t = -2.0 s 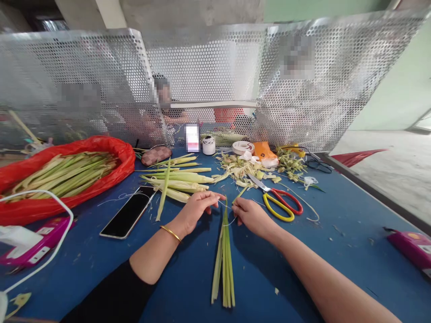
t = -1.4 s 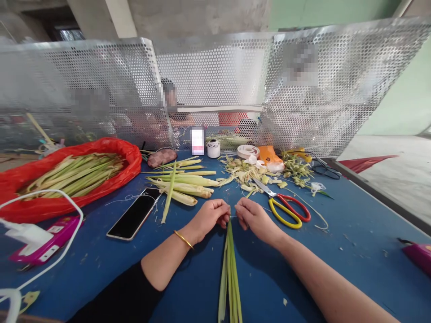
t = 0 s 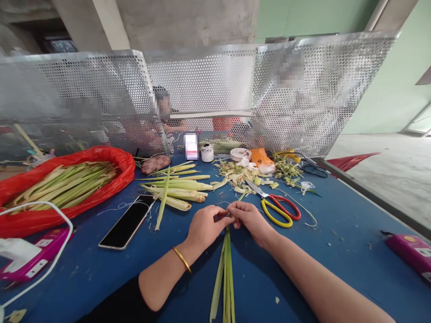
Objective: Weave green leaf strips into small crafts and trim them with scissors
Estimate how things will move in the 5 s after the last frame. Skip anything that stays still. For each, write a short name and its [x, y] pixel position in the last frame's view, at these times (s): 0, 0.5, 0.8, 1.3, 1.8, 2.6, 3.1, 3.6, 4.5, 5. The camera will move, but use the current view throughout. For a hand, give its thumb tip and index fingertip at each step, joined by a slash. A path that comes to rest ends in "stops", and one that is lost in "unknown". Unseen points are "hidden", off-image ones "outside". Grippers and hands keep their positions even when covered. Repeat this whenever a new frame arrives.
bundle of green leaf strips: [226, 269] [224, 256] [221, 246] [223, 264] [226, 266] [224, 267] [224, 268] [226, 267] [219, 267] [219, 268]
thin white string: [227, 211] [227, 211] [227, 210] [226, 212] [230, 216] [230, 213] [229, 226] [227, 221] [228, 214] [228, 215]
left hand: [233, 218]/[229, 220] [230, 219]/[229, 223] [226, 210]/[225, 216] [231, 213]/[229, 221] [233, 220]/[234, 227] [230, 213]/[232, 220] [231, 218]/[227, 216] [222, 217]/[227, 216] [226, 213]/[225, 217] [225, 213]/[226, 217]
right hand: [227, 207]/[230, 215] [227, 206]/[227, 213] [226, 207]/[226, 209] [228, 203]/[227, 200] [232, 204]/[228, 193] [238, 213]/[235, 216] [241, 239]/[237, 243] [231, 219]/[225, 218] [230, 213]/[230, 215] [230, 213]/[233, 216]

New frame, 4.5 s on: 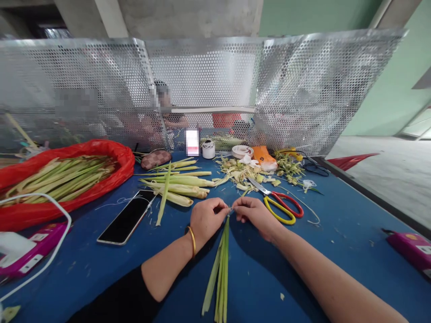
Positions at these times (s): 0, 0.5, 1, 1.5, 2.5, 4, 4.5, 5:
bundle of green leaf strips: [222, 262] [223, 263] [224, 262] [228, 263] [228, 245] [191, 178] [194, 179] [201, 185]
scissors with red and yellow handles: [276, 200] [276, 200] [276, 200] [276, 200] [276, 200] [266, 195] [237, 219] [239, 220]
thin white string: [230, 210] [231, 210] [229, 211] [230, 211] [229, 198] hidden hidden hidden
left hand: [228, 209]/[228, 213] [228, 208]/[228, 213] [222, 205]/[223, 213] [228, 201]/[226, 207] [236, 206]/[237, 215] [205, 176]/[200, 186] [198, 179]/[199, 189] [204, 186]/[206, 193]
right hand: [233, 209]/[233, 211] [233, 209]/[236, 212] [235, 203]/[240, 208] [231, 213]/[237, 220] [234, 196]/[235, 212] [265, 201]/[259, 190] [252, 201]/[222, 216] [250, 197]/[222, 216]

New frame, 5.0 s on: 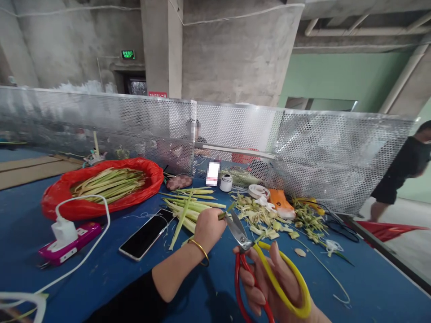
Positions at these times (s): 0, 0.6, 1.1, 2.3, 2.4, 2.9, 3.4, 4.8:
bundle of green leaf strips: [221, 216] [222, 219] [250, 200] [271, 214] [273, 219] [246, 221] [250, 221] [255, 224]
scissors with red and yellow handles: [257, 263] [264, 257] [278, 246] [298, 274] stops
left hand: [223, 218]/[224, 226] [227, 220]/[222, 228] [259, 208]/[252, 207] [230, 233]/[231, 228] [236, 239]/[237, 229] [259, 262]/[264, 258] [249, 251]/[255, 249] [251, 250]/[255, 262]
right hand: [269, 241]/[240, 254] [260, 235]/[245, 244] [279, 247]/[281, 245] [260, 224]/[259, 228] [267, 224]/[266, 230] [250, 235]/[254, 247] [250, 236]/[251, 242] [256, 234]/[263, 228]

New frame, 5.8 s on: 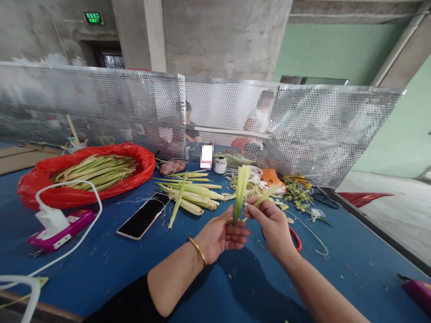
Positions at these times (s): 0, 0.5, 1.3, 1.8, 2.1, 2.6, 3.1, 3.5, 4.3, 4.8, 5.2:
bundle of green leaf strips: [240, 196] [249, 202] [228, 212] [243, 211] [237, 210] [232, 210] [242, 216] [236, 225] [235, 226] [224, 220] [222, 219]
left hand: [232, 206]/[245, 226] [239, 209]/[246, 230] [230, 204]/[234, 210] [240, 212]/[248, 217] [234, 208]/[240, 212] [227, 202]/[233, 206] [248, 215]/[248, 223] [248, 221]/[249, 236] [238, 218]/[245, 222] [228, 207]/[232, 206] [226, 205]/[230, 205]
right hand: [248, 205]/[248, 203] [245, 209]/[251, 205] [238, 221]/[234, 222] [248, 206]/[247, 210] [247, 209]/[245, 208] [256, 201]/[255, 204] [248, 210]/[247, 211] [240, 216]/[230, 214] [245, 212]/[240, 212] [238, 222]/[236, 227] [244, 217]/[240, 223]

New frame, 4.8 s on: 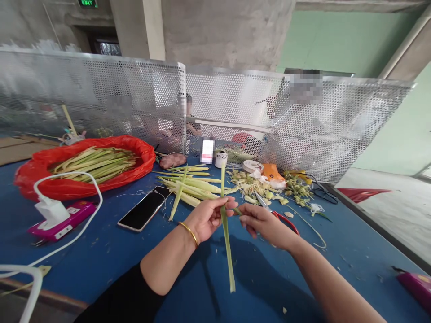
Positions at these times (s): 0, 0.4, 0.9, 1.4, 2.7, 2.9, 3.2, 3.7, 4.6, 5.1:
bundle of green leaf strips: [224, 214] [223, 212] [233, 216] [232, 216] [225, 214] [220, 209] [219, 206] [230, 211] [237, 212] [234, 211]
left hand: [229, 200]/[233, 199] [227, 199]/[230, 198] [240, 212]/[246, 216] [236, 209]/[243, 213] [230, 207]/[236, 214] [226, 201]/[233, 206] [223, 200]/[231, 200] [233, 206]/[241, 211] [238, 205]/[246, 213] [235, 209]/[236, 217]
right hand: [239, 215]/[236, 220] [244, 211]/[240, 216] [243, 204]/[243, 214] [244, 201]/[248, 213] [234, 233]/[228, 230] [234, 231]/[228, 228] [231, 232]/[224, 222] [246, 213]/[241, 214] [241, 205]/[245, 217] [250, 214]/[239, 210]

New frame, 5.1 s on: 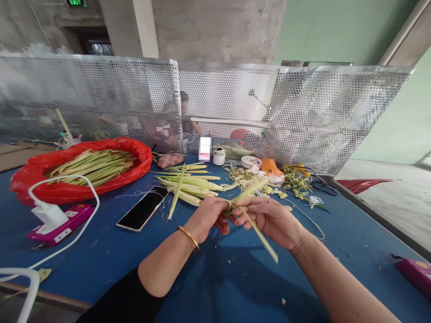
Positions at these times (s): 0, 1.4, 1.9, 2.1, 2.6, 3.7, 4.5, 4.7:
bundle of green leaf strips: [231, 207] [242, 214] [243, 210] [243, 208] [242, 209] [226, 199] [235, 208] [236, 209]
left hand: [232, 205]/[233, 213] [243, 212]/[243, 219] [251, 218]/[251, 212] [250, 216]/[245, 204] [246, 210]/[246, 212] [231, 198]/[231, 209] [233, 208]/[237, 217] [234, 211]/[238, 219]
right hand: [246, 210]/[236, 206] [245, 203]/[247, 210] [247, 200]/[254, 211] [247, 200]/[251, 209] [245, 197]/[247, 205] [252, 197]/[246, 199] [242, 209]/[249, 224] [241, 209]/[249, 223]

